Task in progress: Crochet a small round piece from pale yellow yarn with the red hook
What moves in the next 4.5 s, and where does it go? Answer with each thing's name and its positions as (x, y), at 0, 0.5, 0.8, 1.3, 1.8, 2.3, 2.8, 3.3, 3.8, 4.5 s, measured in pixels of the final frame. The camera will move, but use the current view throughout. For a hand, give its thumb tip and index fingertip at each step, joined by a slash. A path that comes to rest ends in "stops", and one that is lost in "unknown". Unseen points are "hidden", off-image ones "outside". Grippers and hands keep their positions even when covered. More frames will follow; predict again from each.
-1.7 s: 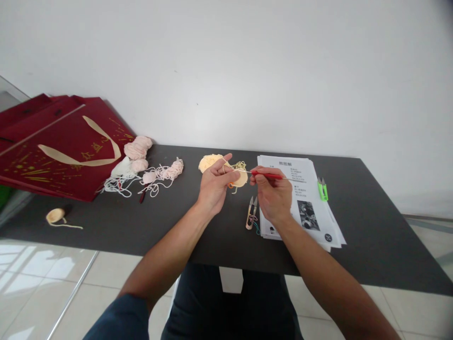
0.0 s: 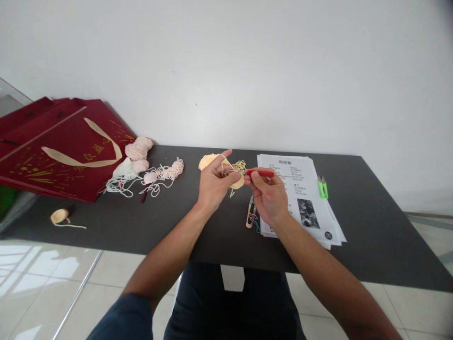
red crochet hook: (260, 173) (260, 186) (258, 183) (266, 173) (271, 172) (272, 174) (258, 171) (260, 174) (273, 175) (262, 194)
small round pale yellow crochet piece: (237, 181) (235, 179) (234, 176) (237, 182) (233, 181) (224, 185) (233, 180) (236, 181) (235, 181) (231, 178)
left hand: (243, 173)/(231, 150) (241, 170)/(228, 147) (238, 168)/(229, 151) (243, 176)/(235, 154) (238, 175)/(233, 152) (229, 182)/(241, 160) (240, 174)/(236, 156) (239, 174)/(233, 152) (237, 174)/(232, 153) (232, 171)/(226, 156)
right hand: (252, 172)/(255, 171) (250, 182)/(248, 174) (250, 182)/(249, 174) (264, 171)/(264, 172) (269, 170)/(269, 171) (267, 174)/(268, 174) (260, 167)/(256, 170) (253, 172)/(257, 170) (259, 174)/(267, 173) (247, 189)/(247, 184)

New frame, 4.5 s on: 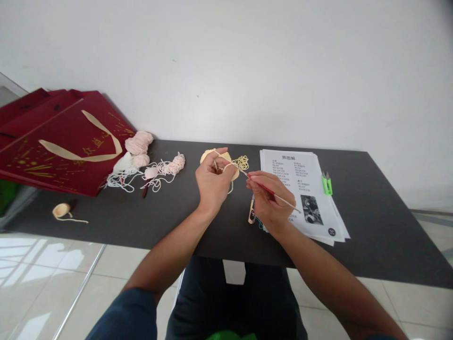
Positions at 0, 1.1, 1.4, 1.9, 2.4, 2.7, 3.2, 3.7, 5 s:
red crochet hook: (267, 190) (272, 169) (276, 175) (280, 168) (270, 167) (268, 168) (268, 171) (264, 180) (275, 173)
small round pale yellow crochet piece: (234, 173) (241, 175) (241, 181) (237, 180) (241, 177) (240, 175) (240, 174) (236, 172) (224, 178)
left hand: (235, 165)/(229, 150) (244, 169)/(237, 147) (246, 174)/(238, 151) (241, 174)/(237, 144) (247, 172)/(245, 152) (245, 168)/(236, 144) (246, 165)/(228, 138) (240, 162)/(231, 145) (231, 175)/(241, 154)
right hand: (251, 184)/(252, 179) (261, 170)/(265, 166) (260, 174)/(264, 174) (267, 169)/(273, 168) (263, 166)/(266, 166) (261, 166)/(265, 162) (260, 168)/(260, 165) (251, 178)/(253, 170) (264, 174)/(268, 172)

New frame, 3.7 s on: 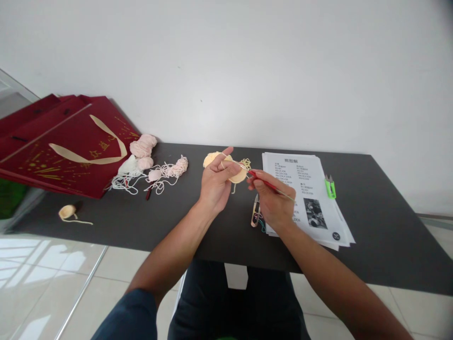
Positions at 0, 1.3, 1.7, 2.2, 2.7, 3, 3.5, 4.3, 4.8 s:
red crochet hook: (267, 183) (278, 177) (273, 169) (263, 173) (266, 172) (270, 173) (281, 176) (274, 188) (261, 193)
small round pale yellow crochet piece: (239, 175) (227, 180) (239, 180) (242, 180) (244, 181) (244, 180) (242, 177) (240, 174) (239, 172)
left hand: (243, 165)/(234, 148) (234, 178)/(244, 157) (246, 176)/(244, 162) (248, 173)/(239, 148) (249, 174)/(238, 148) (244, 175)/(240, 152) (241, 171)/(237, 152) (236, 167)/(231, 153) (237, 164)/(227, 151)
right hand: (255, 181)/(256, 173) (267, 177)/(271, 175) (271, 168)/(272, 168) (261, 170)/(260, 168) (262, 169)/(262, 170) (265, 171)/(266, 171) (270, 174)/(274, 174) (260, 183)/(261, 180) (249, 189)/(249, 181)

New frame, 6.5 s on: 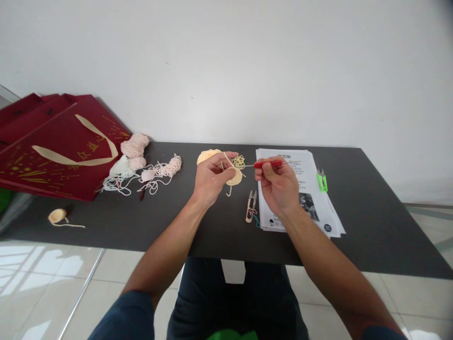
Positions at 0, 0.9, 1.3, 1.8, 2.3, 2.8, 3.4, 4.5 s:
red crochet hook: (268, 163) (254, 186) (261, 169) (269, 167) (268, 167) (254, 169) (268, 170) (255, 186)
small round pale yellow crochet piece: (235, 178) (234, 173) (233, 175) (227, 177) (222, 179) (233, 176) (233, 175) (230, 168)
left hand: (238, 172)/(237, 155) (236, 163)/(227, 145) (239, 168)/(232, 148) (234, 171)/(232, 147) (229, 175)/(236, 157) (237, 168)/(227, 142) (234, 168)/(230, 150) (232, 161)/(225, 148)
right hand: (262, 163)/(267, 163) (242, 183)/(242, 173) (255, 168)/(256, 166) (261, 168)/(265, 167) (261, 168)/(264, 167) (251, 169)/(251, 166) (258, 168)/(262, 168) (242, 184)/(241, 177)

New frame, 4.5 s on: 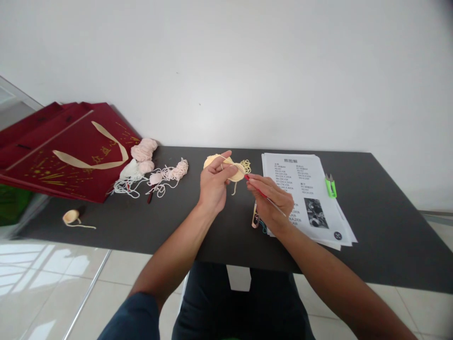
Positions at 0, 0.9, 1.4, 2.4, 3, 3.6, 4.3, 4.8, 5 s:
red crochet hook: (262, 192) (281, 175) (282, 173) (263, 193) (276, 173) (278, 178) (267, 172) (275, 169) (276, 169)
small round pale yellow crochet piece: (237, 173) (240, 183) (240, 184) (239, 178) (236, 180) (228, 186) (246, 183) (252, 178) (253, 176)
left hand: (239, 167)/(232, 153) (242, 177)/(241, 154) (242, 178)/(245, 161) (242, 168)/(235, 152) (241, 173)/(238, 154) (234, 180)/(244, 166) (251, 177)/(250, 169) (257, 174)/(259, 157) (258, 170)/(258, 156)
right hand: (249, 189)/(248, 182) (268, 173)/(273, 174) (271, 172)/(276, 172) (250, 190)/(251, 182) (267, 173)/(273, 170) (268, 177)/(273, 176) (263, 171)/(264, 170) (272, 166)/(270, 167) (274, 165)/(272, 166)

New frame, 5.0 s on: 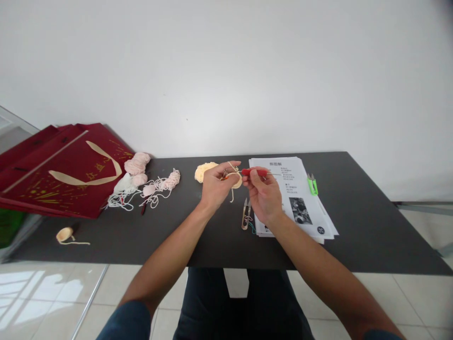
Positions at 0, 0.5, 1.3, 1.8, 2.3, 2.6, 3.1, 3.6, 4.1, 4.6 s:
red crochet hook: (255, 173) (252, 175) (259, 177) (253, 186) (250, 189) (247, 195) (255, 176) (254, 181) (244, 193) (251, 184)
small round pale yellow crochet piece: (236, 180) (233, 183) (227, 182) (226, 180) (225, 179) (223, 179) (227, 180) stops
left hand: (240, 175)/(240, 162) (233, 177)/(230, 164) (225, 176)/(223, 163) (224, 174)/(223, 168) (222, 174)/(221, 167) (220, 175)/(223, 171) (224, 174)/(221, 165) (222, 175)/(223, 172) (224, 172)/(218, 163) (225, 174)/(220, 161)
right hand: (252, 169)/(251, 170) (246, 173)/(250, 173) (248, 177)/(254, 176) (243, 183)/(246, 182) (240, 186)/(239, 184) (237, 193)/(233, 190) (246, 176)/(251, 175) (244, 180)/(247, 177) (236, 192)/(234, 187) (242, 182)/(242, 177)

